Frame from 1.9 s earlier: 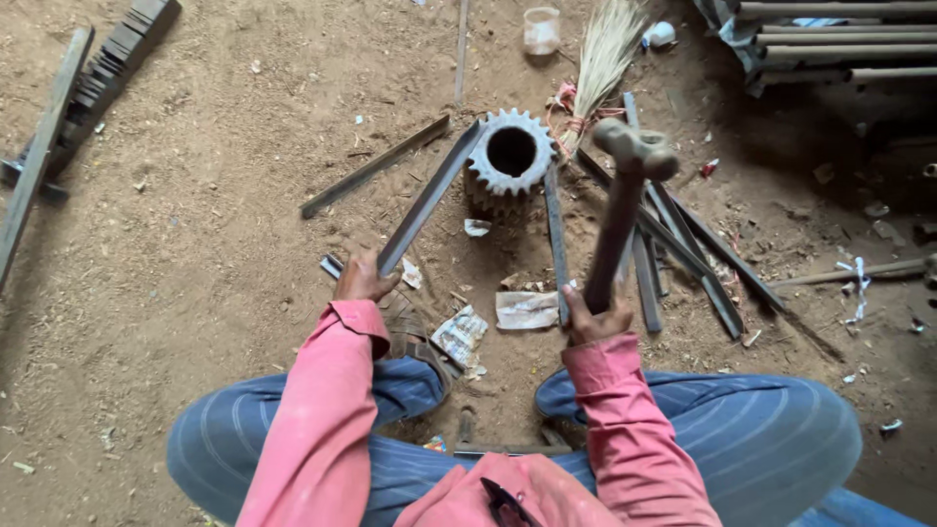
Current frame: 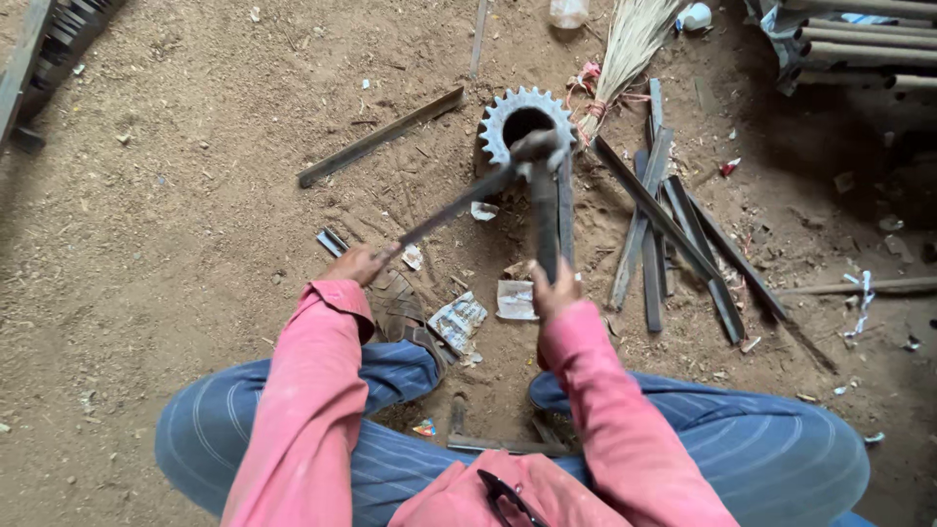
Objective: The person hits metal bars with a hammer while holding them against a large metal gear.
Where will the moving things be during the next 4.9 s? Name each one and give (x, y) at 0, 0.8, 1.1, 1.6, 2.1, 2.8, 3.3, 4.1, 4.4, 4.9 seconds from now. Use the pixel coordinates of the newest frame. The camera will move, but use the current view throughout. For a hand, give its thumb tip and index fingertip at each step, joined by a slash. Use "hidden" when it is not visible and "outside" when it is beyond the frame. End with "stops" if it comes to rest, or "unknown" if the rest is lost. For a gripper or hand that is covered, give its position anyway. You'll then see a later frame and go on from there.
ball-peen hammer: (543, 202) (560, 187) (826, 178) (533, 194) (819, 203) (816, 152) (768, 176) (609, 189) (567, 192) (581, 206)
left hand: (395, 245)/(378, 272) (395, 246)/(385, 263) (394, 243)/(382, 261) (393, 241)/(379, 261) (399, 267)/(373, 276) (383, 270)/(375, 266) (377, 270)/(367, 270) stops
right hand: (541, 258)/(556, 252) (538, 255)/(554, 240) (685, 191)/(684, 187) (529, 260)/(545, 252) (745, 209)/(725, 179) (668, 244)/(678, 238) (571, 226)/(610, 205) (700, 179)/(762, 140) (547, 266)/(576, 249) (742, 191)/(828, 141)

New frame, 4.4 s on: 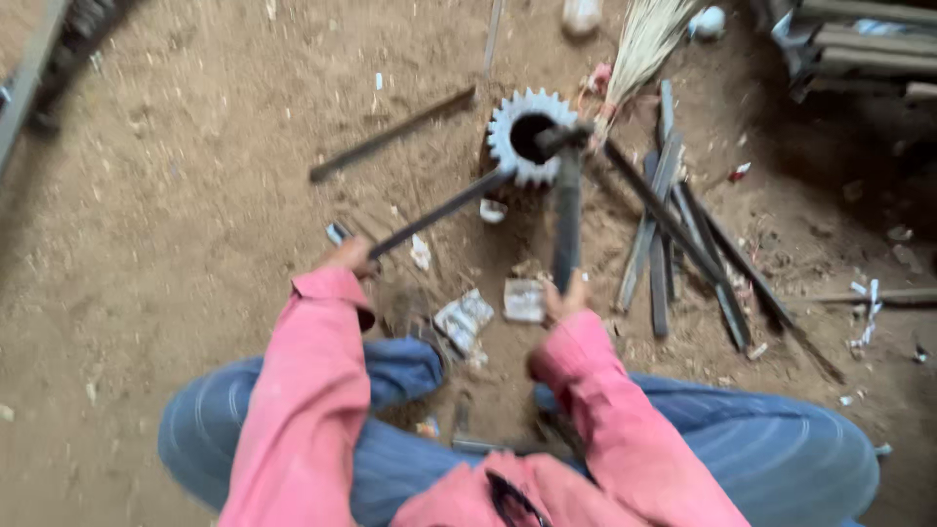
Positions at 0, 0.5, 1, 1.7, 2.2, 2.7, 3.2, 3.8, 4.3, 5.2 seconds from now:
ball-peen hammer: (567, 202) (580, 215) (593, 228) (534, 286) (520, 295) (515, 290) (912, 209) (622, 166) (664, 187) (754, 231)
left hand: (375, 271)/(372, 266) (378, 269)/(371, 267) (380, 262)/(372, 255) (403, 245)/(388, 234) (395, 262)/(373, 246) (404, 280)/(383, 288) (382, 281)/(375, 275) (387, 279)/(378, 267) (378, 279)/(373, 272) (397, 277)/(370, 269)
right hand: (545, 274)/(574, 258) (735, 202)/(817, 156) (560, 299)/(586, 283) (541, 329)/(552, 325) (514, 324)/(515, 331) (513, 331)/(517, 336) (680, 239)/(685, 213) (609, 277)/(611, 275) (634, 238)/(642, 223) (651, 301)/(667, 299)

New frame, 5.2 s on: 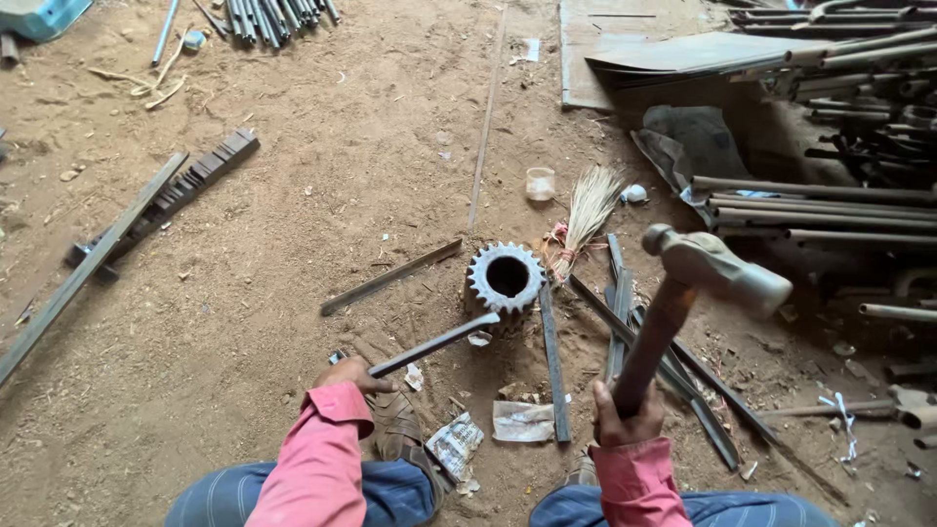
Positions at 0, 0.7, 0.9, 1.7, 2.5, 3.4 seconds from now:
ball-peen hammer: (662, 322) (661, 333) (721, 353) (751, 291) (607, 307) (742, 338)
dark metal angle bar: (430, 346) (444, 331) (440, 340) (439, 342) (434, 321) (439, 350)
left hand: (392, 386)/(369, 381) (406, 359)/(386, 393) (406, 373)/(382, 393) (385, 400)/(381, 394) (394, 361)/(384, 388) (395, 402)/(384, 396)
right hand: (598, 384)/(611, 383) (599, 393)/(615, 391) (618, 392)/(639, 384) (602, 300)/(638, 279) (562, 377)/(573, 371) (685, 364)/(658, 331)

